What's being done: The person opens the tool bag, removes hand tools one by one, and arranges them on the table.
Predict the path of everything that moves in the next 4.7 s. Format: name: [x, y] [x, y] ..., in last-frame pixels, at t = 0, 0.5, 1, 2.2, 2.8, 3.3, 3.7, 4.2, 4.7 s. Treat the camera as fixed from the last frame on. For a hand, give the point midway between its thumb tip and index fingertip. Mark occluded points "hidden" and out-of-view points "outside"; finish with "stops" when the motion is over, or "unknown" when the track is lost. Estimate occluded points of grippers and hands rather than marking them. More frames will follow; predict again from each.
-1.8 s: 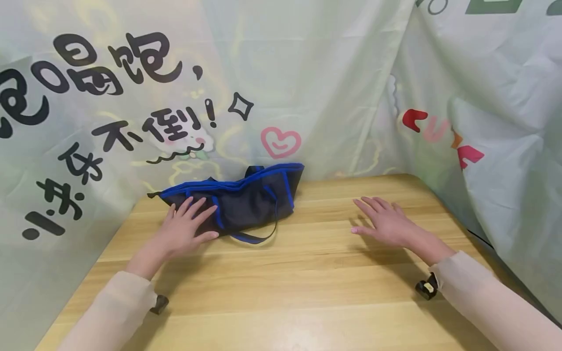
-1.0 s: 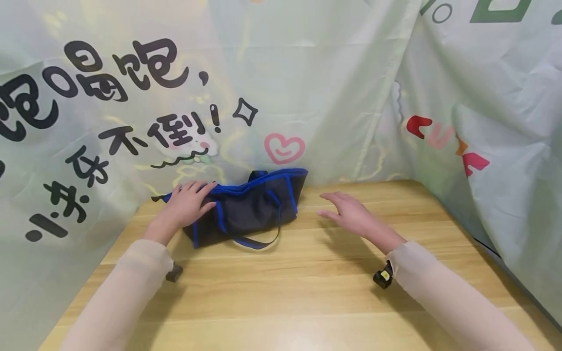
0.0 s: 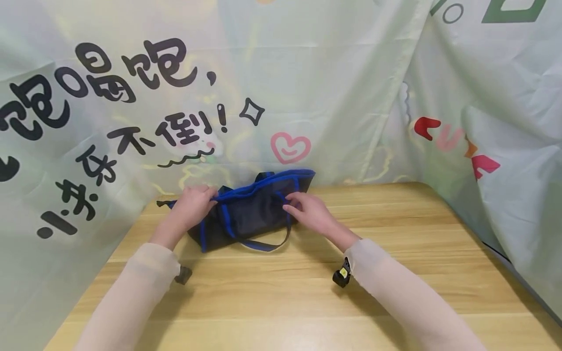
black tool bag with blue trim: [249, 211] [249, 224] [249, 235] [254, 251] [251, 253] [260, 254] [258, 252] [254, 254] [254, 255]
left hand: [220, 199] [231, 217] [237, 231] [234, 260] [264, 205] [276, 203] [267, 205] [254, 199] [257, 202]
right hand: [289, 204] [270, 203] [265, 207] [273, 214] [280, 215] [285, 216] [280, 217] [268, 215] [282, 183]

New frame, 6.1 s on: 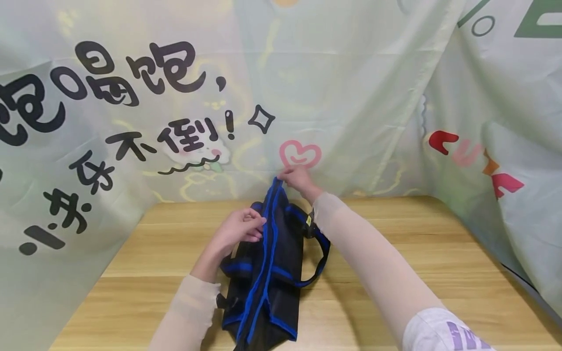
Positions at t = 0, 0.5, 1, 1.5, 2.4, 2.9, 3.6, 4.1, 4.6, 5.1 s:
black tool bag with blue trim: [268, 268] [267, 268] [270, 265] [275, 254] stops
left hand: [268, 222] [271, 224] [273, 218] [274, 210] [270, 207] [267, 209] [270, 233] [255, 229] [263, 223] [263, 221]
right hand: [283, 176] [281, 174] [280, 175] [278, 179] [275, 216] [274, 252] [275, 306] [276, 340] [283, 273] [284, 227]

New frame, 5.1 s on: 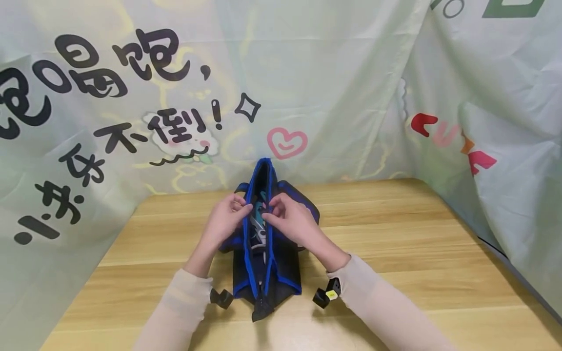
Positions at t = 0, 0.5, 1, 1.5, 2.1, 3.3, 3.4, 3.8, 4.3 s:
white tape roll with yellow core: hidden [261, 254] [261, 254] [261, 254] [261, 254] [262, 254] [262, 254] [261, 244] [273, 210]
left hand: [252, 206] [236, 209] [217, 216] [222, 216] [226, 217] stops
right hand: [272, 211] [292, 209] [318, 219] [315, 225] [276, 221] [264, 251] [264, 249] [265, 228] [282, 197]

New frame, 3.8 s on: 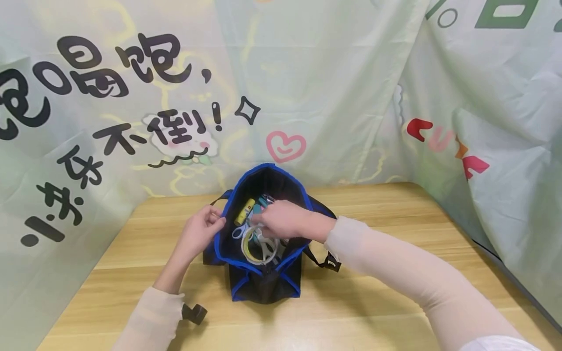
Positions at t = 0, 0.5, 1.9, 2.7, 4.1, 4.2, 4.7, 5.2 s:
black tool bag with blue trim: [263, 241] [263, 241] [250, 244] stops
white tape roll with yellow core: [259, 245] [272, 211] [346, 207] [346, 221] [342, 224] stops
left hand: [227, 219] [226, 217] [188, 225] [197, 225] [202, 227] stops
right hand: [263, 230] [281, 198] [362, 201] [364, 215] [356, 206] [352, 203] [316, 190] [276, 183]

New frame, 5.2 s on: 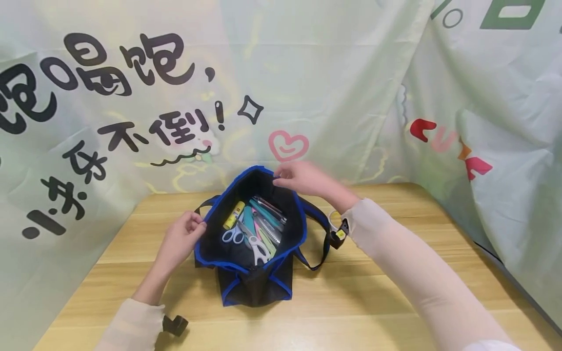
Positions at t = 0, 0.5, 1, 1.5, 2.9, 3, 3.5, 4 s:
black and silver utility knife: [270, 209] [270, 209] [270, 209] hidden [264, 208] [265, 208] [262, 205] [270, 190]
right hand: [278, 182] [256, 186] [256, 197] [265, 209] [266, 208] [265, 209] [262, 200] [269, 181]

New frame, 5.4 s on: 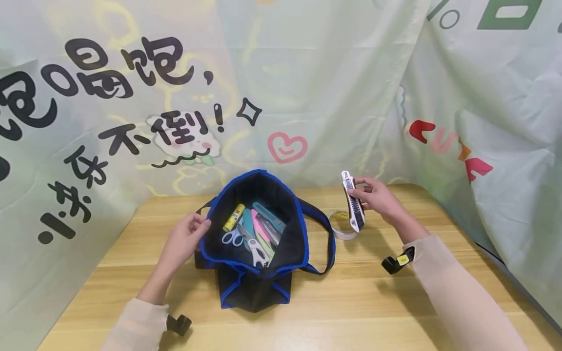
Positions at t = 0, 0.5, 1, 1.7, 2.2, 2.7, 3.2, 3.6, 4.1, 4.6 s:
black and silver utility knife: [353, 201] [372, 218] [374, 227] [373, 230] [374, 231] [374, 233] [374, 235] [369, 233] stops
right hand: [356, 188] [372, 206] [375, 216] [373, 217] [375, 217] [376, 219] [378, 214] [365, 204] [324, 200] [285, 206]

